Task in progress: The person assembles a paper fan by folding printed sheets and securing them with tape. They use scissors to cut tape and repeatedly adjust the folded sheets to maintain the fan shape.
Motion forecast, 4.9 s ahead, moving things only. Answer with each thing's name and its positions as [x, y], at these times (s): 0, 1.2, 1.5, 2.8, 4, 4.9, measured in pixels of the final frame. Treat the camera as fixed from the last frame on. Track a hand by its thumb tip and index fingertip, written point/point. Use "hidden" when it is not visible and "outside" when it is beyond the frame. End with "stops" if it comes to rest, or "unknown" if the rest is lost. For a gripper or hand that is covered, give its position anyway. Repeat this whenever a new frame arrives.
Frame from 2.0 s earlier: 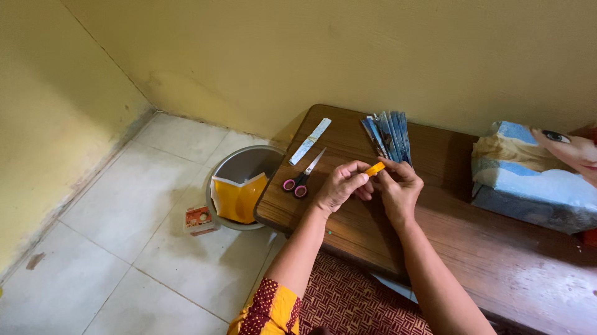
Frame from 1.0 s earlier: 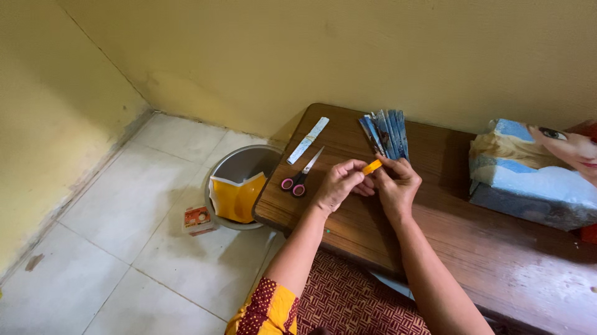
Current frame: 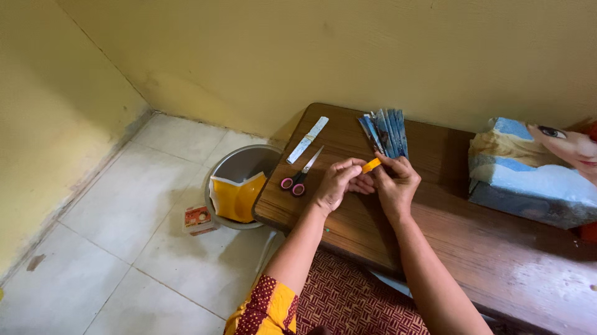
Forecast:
yellow tape roll: [371, 166] [363, 179] [362, 179] [362, 182] [350, 197] [345, 214]
left hand: [357, 168]/[367, 168] [355, 179]/[351, 179] [358, 187]/[357, 175] [358, 179]/[353, 178] [335, 174]/[331, 172] [333, 169]/[332, 168]
right hand: [376, 165]/[378, 153] [367, 176]/[368, 172] [365, 175]/[365, 175] [364, 178]/[364, 177] [348, 197]/[348, 179] [334, 215]/[328, 176]

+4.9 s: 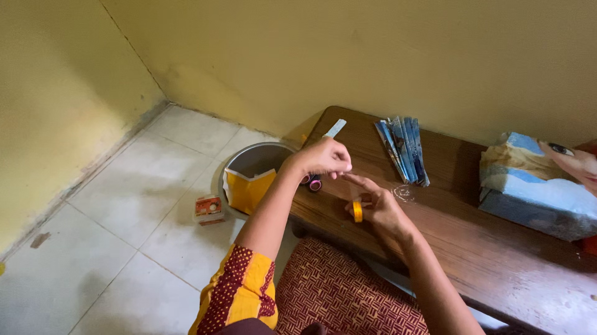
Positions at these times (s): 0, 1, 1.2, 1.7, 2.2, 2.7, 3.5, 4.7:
yellow tape roll: [358, 211] [363, 186] [365, 182] [381, 176] [394, 176] [391, 181] [386, 176] [362, 185]
pink and black scissors: [315, 180] [359, 156] [349, 158] [347, 162] [345, 178] [349, 175] [330, 179] [332, 174]
left hand: [349, 168]/[348, 168] [350, 173]/[348, 165] [355, 180]/[352, 174] [351, 181]/[348, 176] [326, 197]/[323, 185] [326, 185]/[329, 175] [313, 180]/[311, 174] [350, 151]/[347, 154]
right hand: [347, 212]/[345, 174] [355, 180]/[363, 147] [366, 180]/[361, 146] [378, 175]/[376, 137] [381, 176]/[382, 134] [383, 177]/[376, 139] [386, 175]/[384, 129] [366, 179]/[363, 172]

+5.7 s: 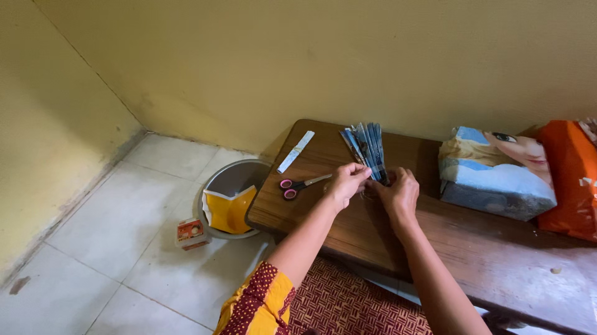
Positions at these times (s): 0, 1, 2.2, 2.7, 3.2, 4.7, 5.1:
blue pleated paper fan: [368, 151] [366, 144] [363, 144] [361, 138] [364, 123] [380, 97] [366, 102]
left hand: [370, 171]/[370, 172] [371, 169]/[371, 172] [372, 172]/[370, 176] [373, 173]/[371, 176] [376, 167]/[369, 165] [378, 153]/[374, 147] [368, 156]/[371, 155]
right hand: [371, 184]/[389, 174] [378, 177]/[383, 174] [380, 176]/[383, 174] [381, 174]/[383, 169] [384, 169]/[385, 164] [388, 159]/[391, 153] [379, 162]/[380, 156]

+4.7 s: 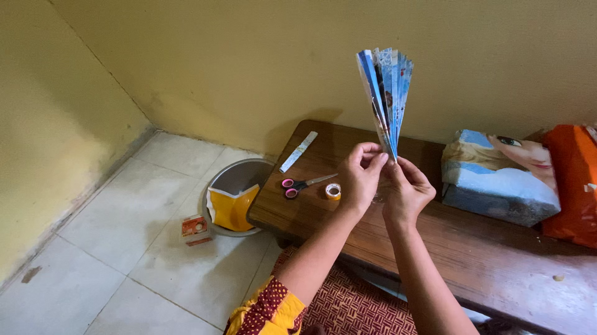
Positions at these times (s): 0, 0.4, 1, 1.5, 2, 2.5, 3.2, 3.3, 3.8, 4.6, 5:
blue pleated paper fan: [387, 100] [373, 104] [376, 104] [374, 107] [377, 105] [392, 98] [428, 110] [422, 106] [411, 100] [415, 99] [470, 107]
left hand: [384, 155]/[380, 150] [373, 158]/[376, 157] [366, 160]/[370, 160] [368, 165]/[371, 163] [368, 163]/[372, 160] [365, 160]/[372, 154] [380, 169]/[379, 166] [382, 170]/[380, 170] [387, 167]/[381, 168] [397, 164]/[389, 169] [444, 180]/[435, 179]
right hand: [394, 162]/[396, 156] [384, 164]/[386, 158] [372, 172]/[374, 158] [379, 167]/[380, 169] [375, 172]/[375, 167] [380, 169]/[377, 159] [392, 164]/[385, 161] [392, 165]/[384, 162] [393, 158]/[386, 158] [403, 159]/[402, 151] [452, 168]/[443, 167]

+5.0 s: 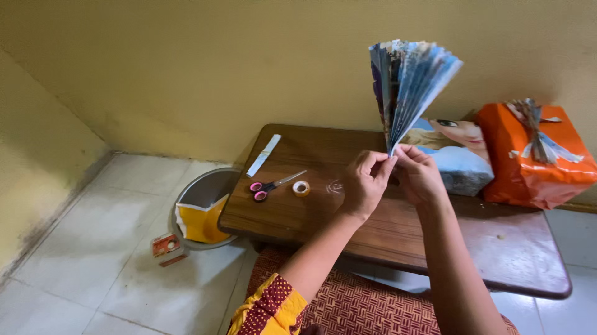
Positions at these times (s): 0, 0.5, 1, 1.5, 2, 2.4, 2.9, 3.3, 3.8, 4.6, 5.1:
blue pleated paper fan: [405, 91] [428, 100] [423, 94] [354, 107] [360, 85] [361, 88] [360, 100] [360, 101] [359, 101] [366, 116] [357, 127]
blue cartoon-print gift box: [450, 156] [426, 155] [425, 153] [366, 166] [351, 163] stops
left hand: [393, 158]/[386, 158] [422, 157]/[419, 145] [409, 153]/[405, 140] [346, 159]/[343, 152] [354, 146]/[348, 151] [350, 148]/[343, 153] [344, 150]/[346, 145] [347, 142]/[345, 130] [344, 142]/[344, 130] [351, 150]/[341, 129] [349, 154]/[341, 143]
right hand: [401, 148]/[393, 148] [447, 140]/[443, 142] [445, 136]/[442, 142] [380, 145]/[379, 147] [364, 139]/[356, 136] [352, 146]/[353, 134] [355, 148]/[356, 141] [351, 152]/[351, 141] [356, 151]/[358, 141] [362, 151]/[366, 141] [357, 151]/[373, 140]

